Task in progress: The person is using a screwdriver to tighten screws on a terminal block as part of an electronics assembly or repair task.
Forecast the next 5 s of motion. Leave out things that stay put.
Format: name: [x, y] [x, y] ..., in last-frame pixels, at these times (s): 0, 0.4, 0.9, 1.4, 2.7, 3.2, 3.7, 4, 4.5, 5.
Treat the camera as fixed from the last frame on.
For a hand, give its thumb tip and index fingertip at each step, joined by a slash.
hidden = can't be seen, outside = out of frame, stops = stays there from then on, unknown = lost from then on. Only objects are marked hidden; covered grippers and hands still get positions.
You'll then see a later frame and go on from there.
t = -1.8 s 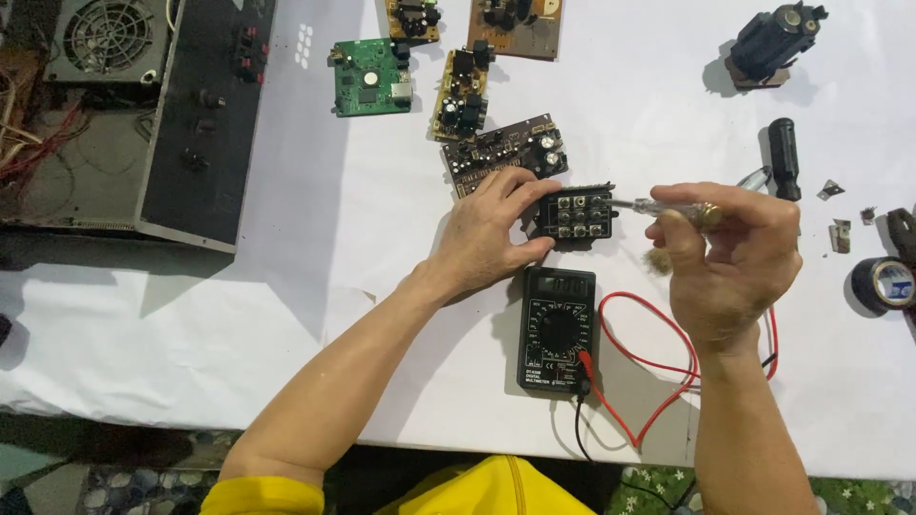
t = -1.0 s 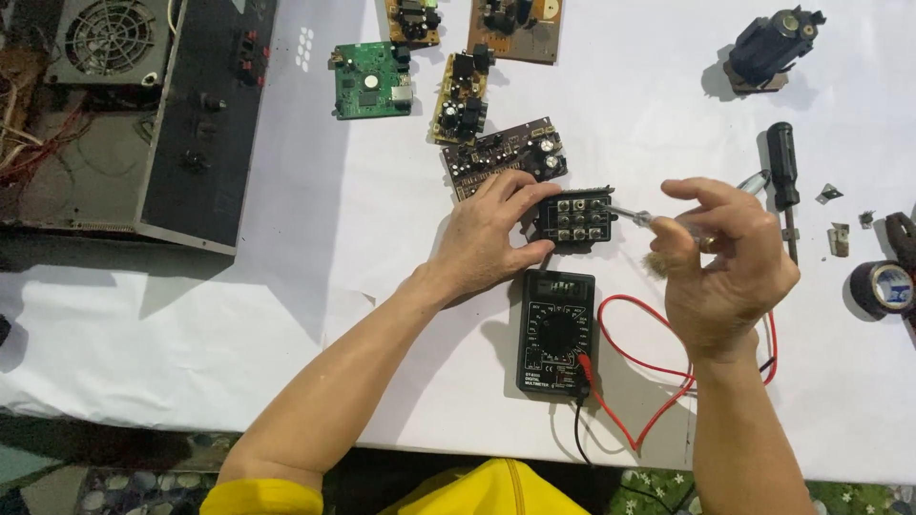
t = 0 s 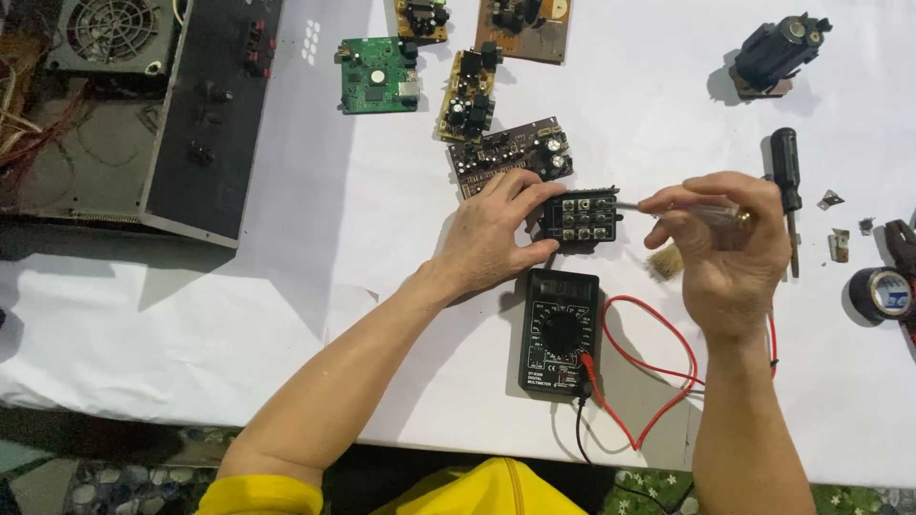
clear-handled tester screwdriver with brass cap: [684, 213] [693, 195] [699, 181] [693, 209] [696, 211] [685, 224] [673, 231] [660, 222] [691, 198] [683, 210]
right hand: [672, 206]/[699, 193] [679, 191]/[709, 187] [711, 169]/[720, 175] [663, 190]/[694, 204] [671, 197]/[683, 200] [656, 217]/[652, 211] [638, 218]/[642, 210] [616, 215]/[647, 207] [662, 190]/[676, 172] [648, 195]/[681, 201]

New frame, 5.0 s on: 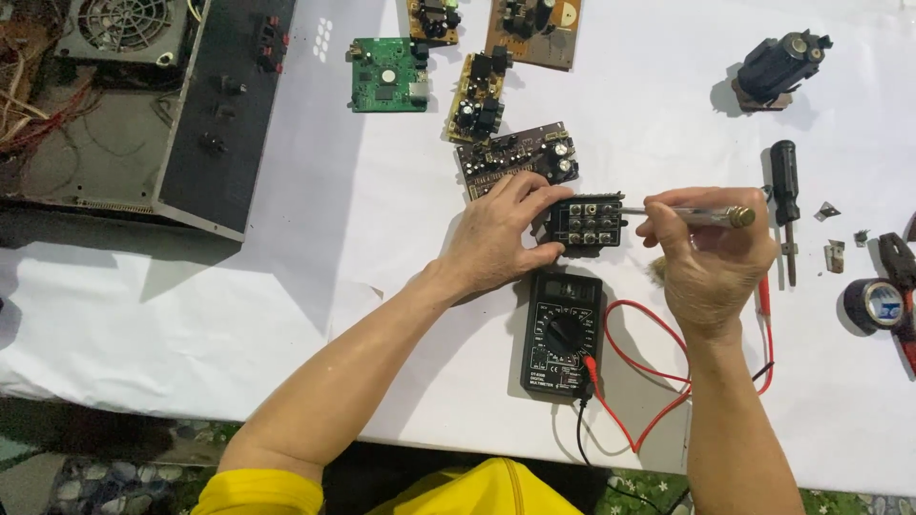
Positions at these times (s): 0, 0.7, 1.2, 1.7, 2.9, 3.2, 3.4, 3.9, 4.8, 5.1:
clear-handled tester screwdriver with brass cap: [688, 215] [714, 236] [621, 220] [625, 226] [616, 229] [620, 231] [612, 233] [636, 230] [618, 230] [615, 229]
right hand: [654, 200]/[687, 206] [702, 195]/[697, 191] [621, 213]/[616, 209] [613, 208]/[620, 208] [608, 212]/[616, 216] [612, 206]/[618, 213] [614, 207]/[618, 215] [627, 204]/[630, 210] [610, 236]/[622, 230] [612, 237]/[622, 232]

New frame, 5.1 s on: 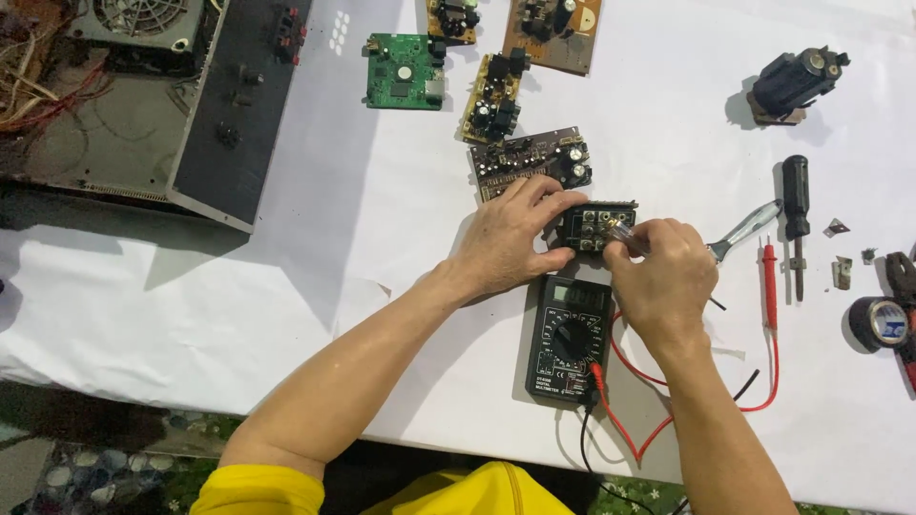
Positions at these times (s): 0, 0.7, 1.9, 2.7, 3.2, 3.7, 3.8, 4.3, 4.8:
clear-handled tester screwdriver with brass cap: [627, 236] [649, 217] [598, 219] [613, 226] [613, 221] [621, 219] [629, 221] [616, 219] [628, 221]
right hand: [624, 243]/[635, 239] [635, 220]/[646, 219] [611, 217]/[606, 217] [621, 222]/[614, 217] [621, 220]/[617, 218] [619, 214]/[624, 218] stops

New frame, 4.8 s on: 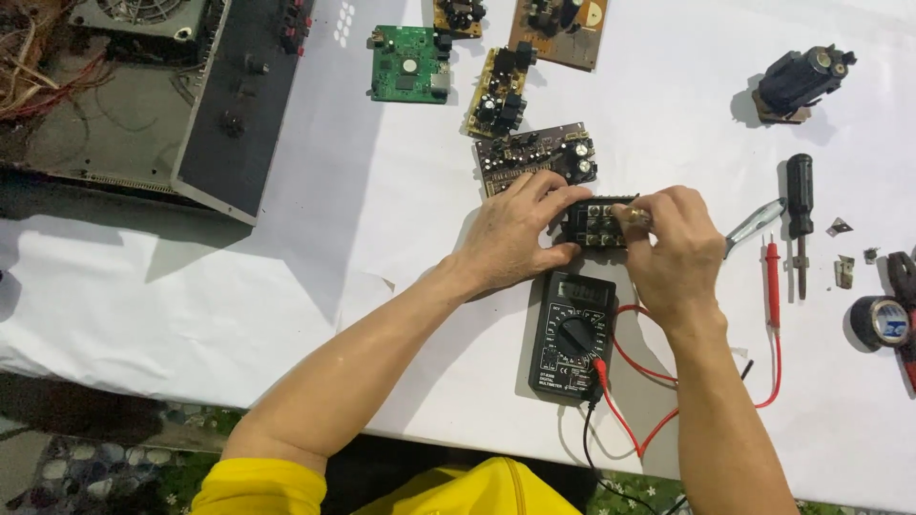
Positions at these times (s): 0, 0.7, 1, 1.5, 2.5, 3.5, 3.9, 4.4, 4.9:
clear-handled tester screwdriver with brass cap: [633, 217] [640, 225] [635, 225] [839, 209] [794, 240] [638, 233] [664, 220] [654, 213] [644, 210]
right hand: [624, 207]/[629, 211] [623, 208]/[631, 213] [618, 208]/[629, 216] [826, 212]/[829, 211] [777, 258]/[786, 256] [628, 238]/[628, 231] [653, 220]/[653, 218] [644, 213]/[647, 214] [642, 212]/[643, 217]

